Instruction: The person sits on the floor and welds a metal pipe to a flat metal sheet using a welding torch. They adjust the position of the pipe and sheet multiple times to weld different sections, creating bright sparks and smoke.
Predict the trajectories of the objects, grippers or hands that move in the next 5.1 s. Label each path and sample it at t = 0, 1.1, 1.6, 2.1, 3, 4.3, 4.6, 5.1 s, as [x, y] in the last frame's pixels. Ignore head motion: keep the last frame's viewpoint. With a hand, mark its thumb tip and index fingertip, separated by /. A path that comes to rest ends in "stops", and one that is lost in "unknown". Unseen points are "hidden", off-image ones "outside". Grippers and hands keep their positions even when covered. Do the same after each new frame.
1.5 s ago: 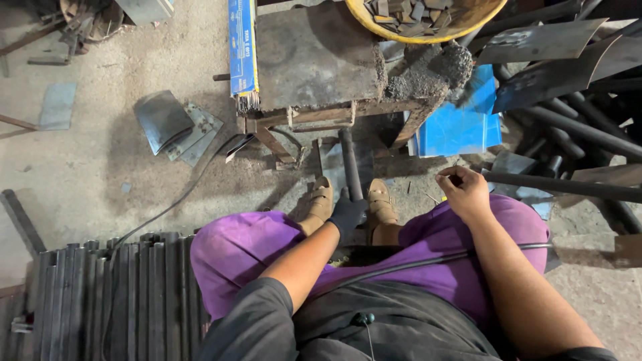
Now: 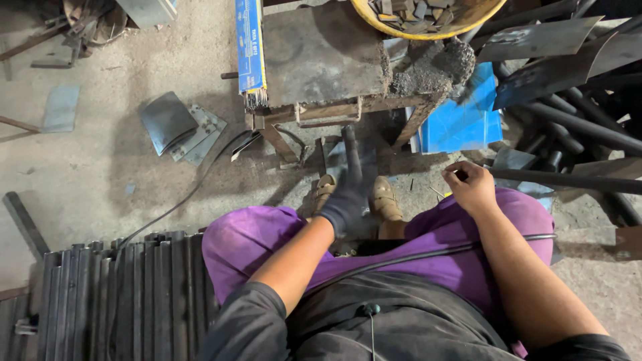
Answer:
metal pipe with attached flat sheet blade (hoe): [352, 165] [356, 168] [362, 182] [368, 178] [329, 129] [321, 100] [315, 103] [343, 121]
left hand: [375, 212]/[375, 163] [358, 206]/[371, 199] [364, 173]/[370, 161] [333, 73]/[321, 31] [350, 56]/[375, 17] [336, 87]/[334, 15] [313, 87]/[306, 10] [396, 97]/outside
right hand: [445, 173]/[450, 172] [469, 180]/[470, 179] [470, 177]/[471, 176] [493, 164]/[491, 163] [480, 167]/[481, 163] [341, 128]/[362, 82] [342, 132]/[363, 77] [369, 112]/[399, 73]

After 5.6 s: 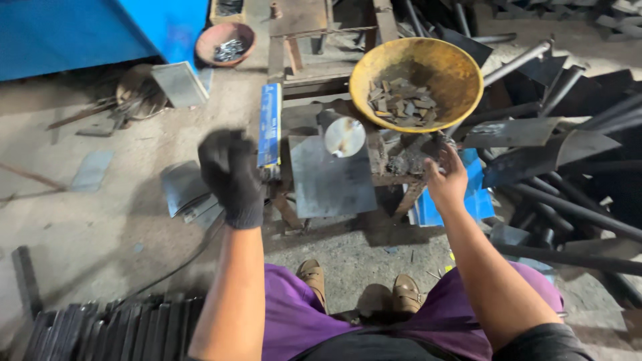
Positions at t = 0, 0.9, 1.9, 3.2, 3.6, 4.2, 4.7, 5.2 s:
welding torch (electrode holder with rod and cable): hidden hidden hidden hidden [579, 175] [436, 178] [428, 181] [414, 179]
small flat metal strip: [403, 106] hidden [386, 252] [346, 219] [336, 178] hidden hidden hidden
left hand: [245, 144]/[234, 136] [288, 180]/[284, 182] [378, 247]/[387, 249] [348, 228]/[350, 226] [338, 186]/[335, 191] [323, 141]/[322, 143] [327, 148]/[324, 147] [342, 140]/[350, 138]
right hand: [427, 159]/[445, 144] [424, 120]/[431, 118] [397, 240]/[389, 230] unknown

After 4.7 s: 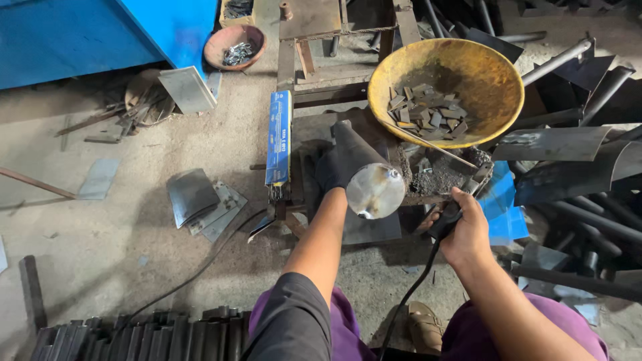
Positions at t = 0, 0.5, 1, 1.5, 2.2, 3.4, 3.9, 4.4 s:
welding torch (electrode holder with rod and cable): [459, 203] [443, 200] [431, 200] [430, 199] [430, 197] [423, 201] [421, 203] [446, 199]
left hand: [342, 155]/[339, 153] [360, 150]/[369, 148] [356, 156]/[363, 158] [355, 157]/[361, 162] [346, 159]/[350, 158] [352, 159]/[349, 152] [351, 157]/[346, 148] [355, 161]/[345, 149]
right hand: [459, 191]/[453, 196] [436, 192]/[443, 194] [422, 193]/[431, 194] [423, 192]/[430, 194] [420, 192]/[425, 197] [418, 194]/[419, 200] [417, 196]/[420, 203] [444, 188]/[444, 195]

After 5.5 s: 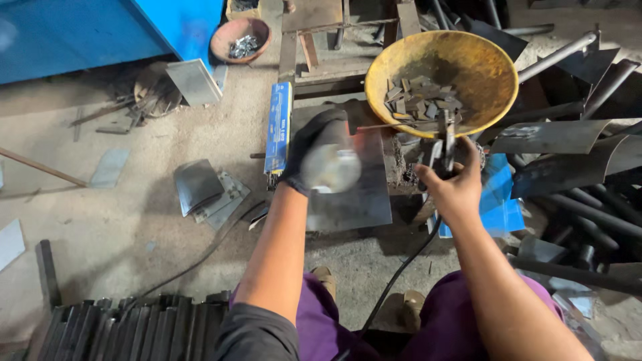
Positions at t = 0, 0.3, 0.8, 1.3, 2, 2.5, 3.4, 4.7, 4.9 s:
metal pipe with attached flat sheet blade (hoe): [339, 162] [325, 147] [327, 143] [326, 142] stops
welding torch (electrode holder with rod and cable): [441, 155] [420, 150] [415, 153] [419, 153] [413, 156] [409, 159] [407, 163] stops
left hand: [349, 142]/[345, 116] [340, 115]/[342, 114] [343, 130]/[345, 117] [351, 138]/[350, 116] [361, 118]/[362, 117] [359, 118]/[359, 108] [358, 125]/[359, 114] [354, 126]/[356, 111] [358, 128]/[362, 110]
right hand: [418, 165]/[458, 137] [398, 172]/[435, 136] [393, 177]/[425, 144] [396, 174]/[430, 142] [392, 180]/[421, 147] [387, 185]/[418, 150] [387, 190]/[417, 152] stops

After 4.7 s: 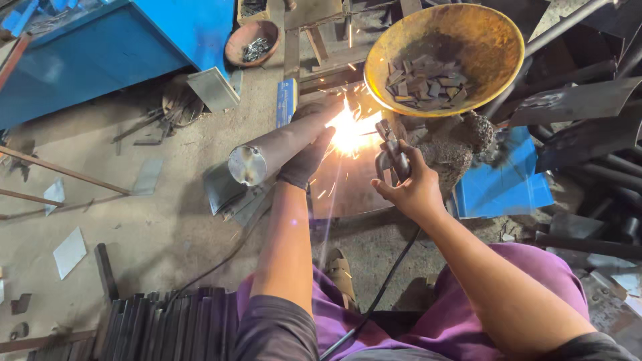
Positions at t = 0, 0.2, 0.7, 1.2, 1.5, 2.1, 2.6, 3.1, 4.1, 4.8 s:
metal pipe with attached flat sheet blade (hoe): [306, 136] [305, 138] [307, 136] [307, 138] [307, 139] [307, 139] [310, 138] [313, 137] [339, 145] [373, 116]
welding torch (electrode holder with rod and cable): [393, 155] [391, 155] [393, 155] [399, 151] [393, 154] [419, 147] [416, 159] [408, 169] [392, 160] [322, 200]
left hand: [335, 124]/[335, 109] [338, 125]/[339, 107] [334, 130]/[330, 112] [339, 125]/[333, 114] [340, 124]/[336, 111] [340, 127]/[336, 115] [343, 129]/[337, 117] [341, 130]/[335, 130] [334, 205]/[331, 205] [338, 201]/[336, 206]
right hand: [375, 183]/[404, 145] [374, 183]/[402, 144] [375, 182]/[402, 144] [380, 181]/[409, 142] [375, 183]/[404, 144] [394, 161]/[433, 129] [405, 154]/[413, 151] [408, 151]/[408, 158] [389, 186]/[406, 141] [334, 215]/[325, 195]

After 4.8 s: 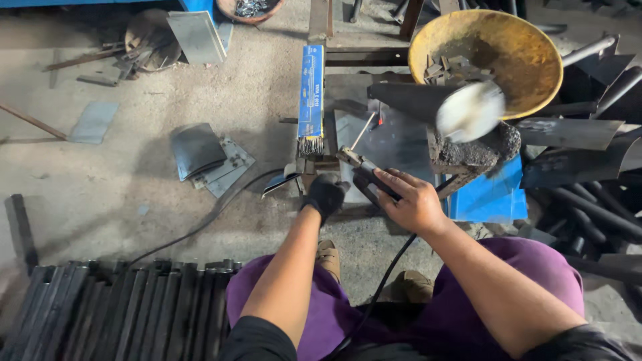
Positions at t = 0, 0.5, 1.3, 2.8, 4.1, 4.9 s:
metal pipe with attached flat sheet blade (hoe): [406, 108] [427, 95] [435, 86] [437, 86] [439, 85] [434, 86]
welding torch (electrode holder with rod and cable): [371, 175] [374, 170] [376, 162] [380, 158] [382, 159] [374, 169]
left hand: [349, 184]/[343, 189] [368, 188]/[367, 196] [374, 186]/[372, 196] [376, 182]/[362, 190] [368, 179]/[364, 183] [377, 183]/[368, 186]
right hand: [379, 193]/[378, 171] [381, 185]/[380, 163] [383, 179]/[383, 156] [386, 176]/[390, 153] [388, 178]/[391, 155] [382, 181]/[381, 160]

